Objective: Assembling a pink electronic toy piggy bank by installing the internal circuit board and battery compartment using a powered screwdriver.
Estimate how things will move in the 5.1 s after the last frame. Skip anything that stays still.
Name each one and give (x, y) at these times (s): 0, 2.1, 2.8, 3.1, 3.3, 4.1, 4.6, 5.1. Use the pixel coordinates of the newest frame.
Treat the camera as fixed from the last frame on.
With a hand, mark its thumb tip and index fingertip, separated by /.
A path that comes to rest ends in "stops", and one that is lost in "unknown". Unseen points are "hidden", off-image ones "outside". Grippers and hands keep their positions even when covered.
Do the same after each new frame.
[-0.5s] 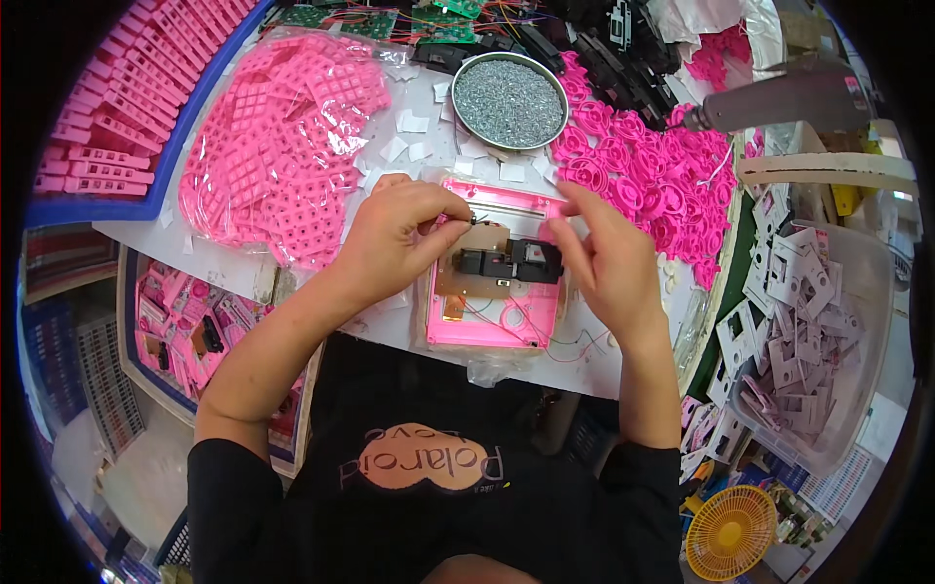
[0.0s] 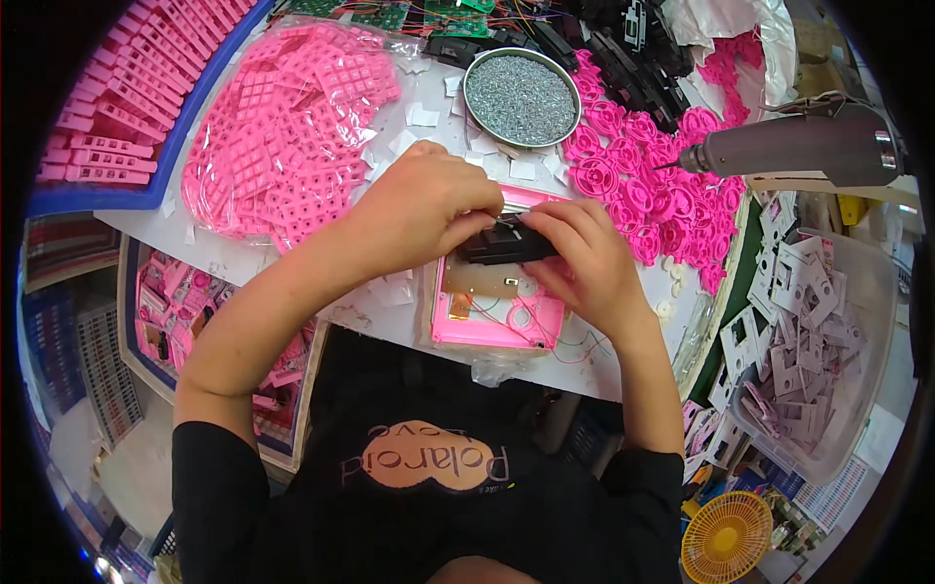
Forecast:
black plastic mechanism module: (508, 244) (487, 268) (491, 271) (503, 259) stops
gray electric screwdriver: (796, 149) (796, 149) (796, 149) (796, 149) (789, 139) (754, 292) (709, 368) (696, 304)
left hand: (482, 227)/(485, 215) (483, 248)/(472, 240) (482, 235)/(474, 227) (521, 127)/(510, 121) (523, 106)/(524, 101) (514, 262)/(512, 250) (497, 298)/(498, 280) (479, 298)/(482, 252)
right hand: (540, 263)/(535, 216) (516, 297)/(513, 260) (519, 289)/(512, 251) (778, 178)/(815, 160) (782, 131)/(762, 82) (710, 278)/(723, 187) (608, 389)/(655, 309) (580, 290)/(617, 223)

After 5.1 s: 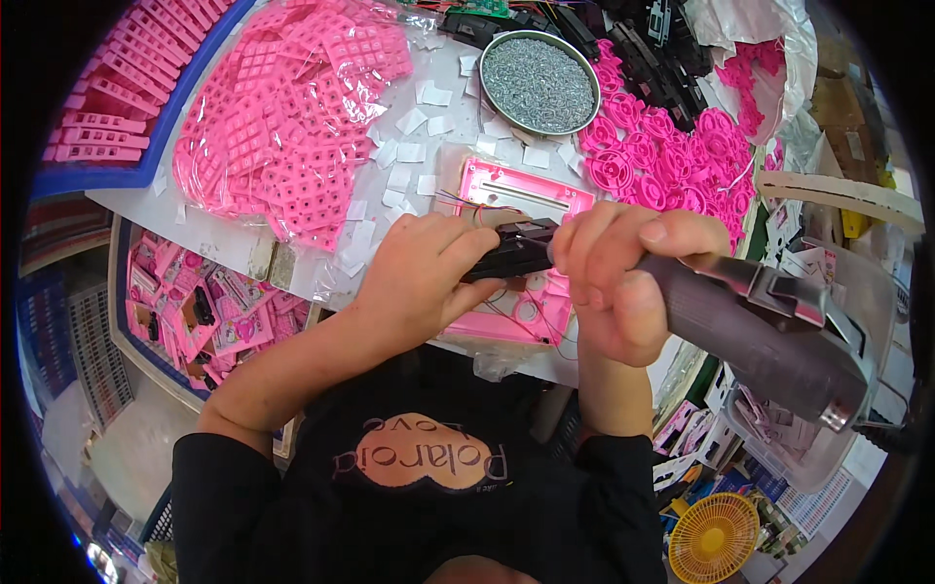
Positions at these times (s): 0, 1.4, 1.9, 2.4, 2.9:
black plastic mechanism module: (511, 251) (514, 251) (535, 202) (535, 196) (542, 202)
gray electric screwdriver: (723, 318) (783, 112) (783, 112) (783, 112) (811, 280)
left hand: (486, 289)/(494, 242) (481, 279)/(498, 218) (495, 269)/(503, 190) (495, 259)/(504, 196) (544, 89)/(530, 87)
right hand: (612, 296)/(657, 228) (545, 275)/(540, 217) (553, 189)/(581, 170) (557, 225)/(553, 177) (767, 351)/(709, 96)

